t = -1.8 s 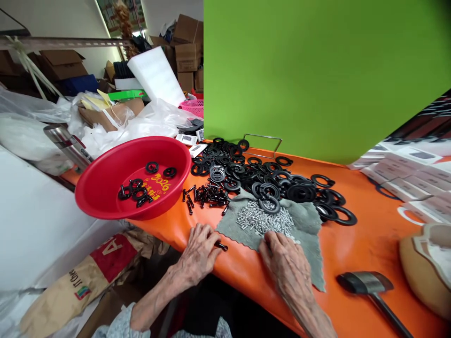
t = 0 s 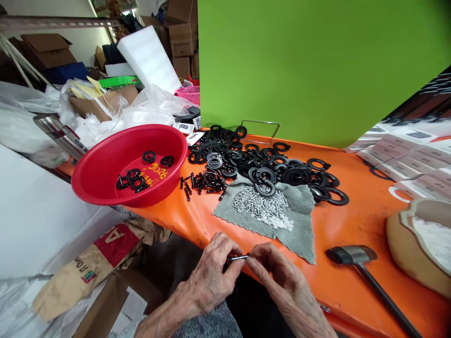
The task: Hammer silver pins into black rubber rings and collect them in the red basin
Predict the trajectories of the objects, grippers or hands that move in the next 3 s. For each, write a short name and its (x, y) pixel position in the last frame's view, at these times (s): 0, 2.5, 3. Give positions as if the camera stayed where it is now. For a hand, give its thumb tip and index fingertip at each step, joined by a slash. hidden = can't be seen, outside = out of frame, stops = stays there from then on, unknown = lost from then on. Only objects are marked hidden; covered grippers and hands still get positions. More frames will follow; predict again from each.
black rubber ring: (264, 188) (247, 248) (247, 249)
black eye pin: (238, 257) (269, 250) (249, 240)
left hand: (240, 260)/(242, 264) (248, 258)/(256, 241) (247, 242)/(254, 243)
right hand: (250, 257)/(252, 262) (283, 255)/(281, 263) (259, 243)/(254, 242)

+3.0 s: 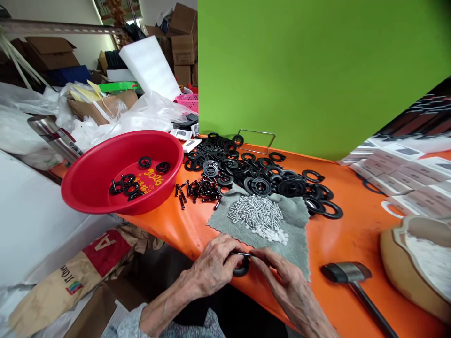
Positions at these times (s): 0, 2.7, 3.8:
black rubber mallet: (354, 284) (345, 278) (344, 276)
left hand: (241, 256)/(247, 258) (234, 259)/(240, 268) (237, 253)/(236, 260)
right hand: (252, 258)/(247, 257) (345, 296)/(340, 282) (257, 249)/(254, 248)

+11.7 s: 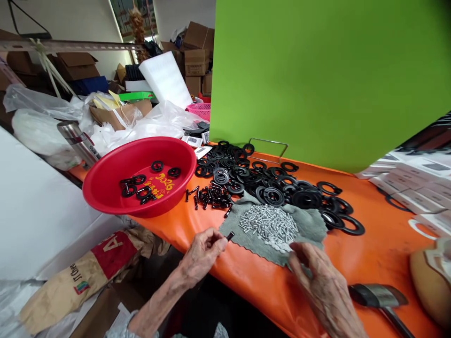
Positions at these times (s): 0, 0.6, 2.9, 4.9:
black eye pin: (229, 238) (255, 266) (295, 298) (262, 271)
left hand: (228, 238)/(224, 247) (260, 264)/(253, 277) (262, 292)/(270, 268) (257, 269)/(264, 282)
right hand: (290, 255)/(290, 253) (279, 268)/(276, 269) (307, 294)/(302, 299) unknown

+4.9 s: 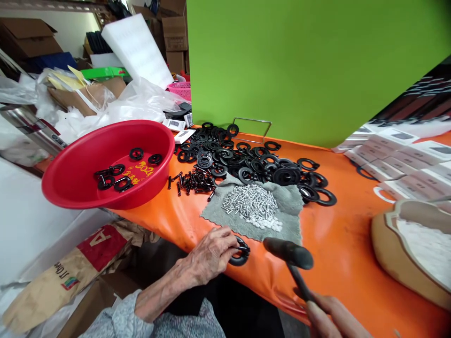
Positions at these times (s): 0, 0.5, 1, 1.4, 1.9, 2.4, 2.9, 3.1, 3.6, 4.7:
black rubber ring: (239, 252) (238, 253) (240, 252) (240, 251) (237, 248) (237, 249) (236, 251) (234, 249) (230, 258) (244, 251)
left hand: (236, 247)/(243, 257) (236, 249)/(241, 256) (235, 249)/(240, 258) (235, 250)/(240, 256) (236, 245)/(234, 250) (236, 243)/(235, 250) (233, 246)/(235, 253) (231, 247)/(236, 253) (228, 251)/(233, 256) (245, 258)/(251, 256)

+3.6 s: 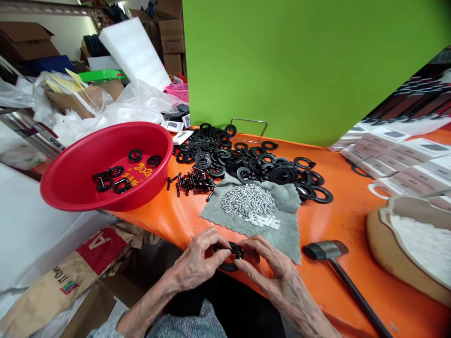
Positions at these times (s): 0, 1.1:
black rubber ring: (229, 256) (243, 250)
left hand: (227, 250)/(232, 254) (244, 256)/(249, 254)

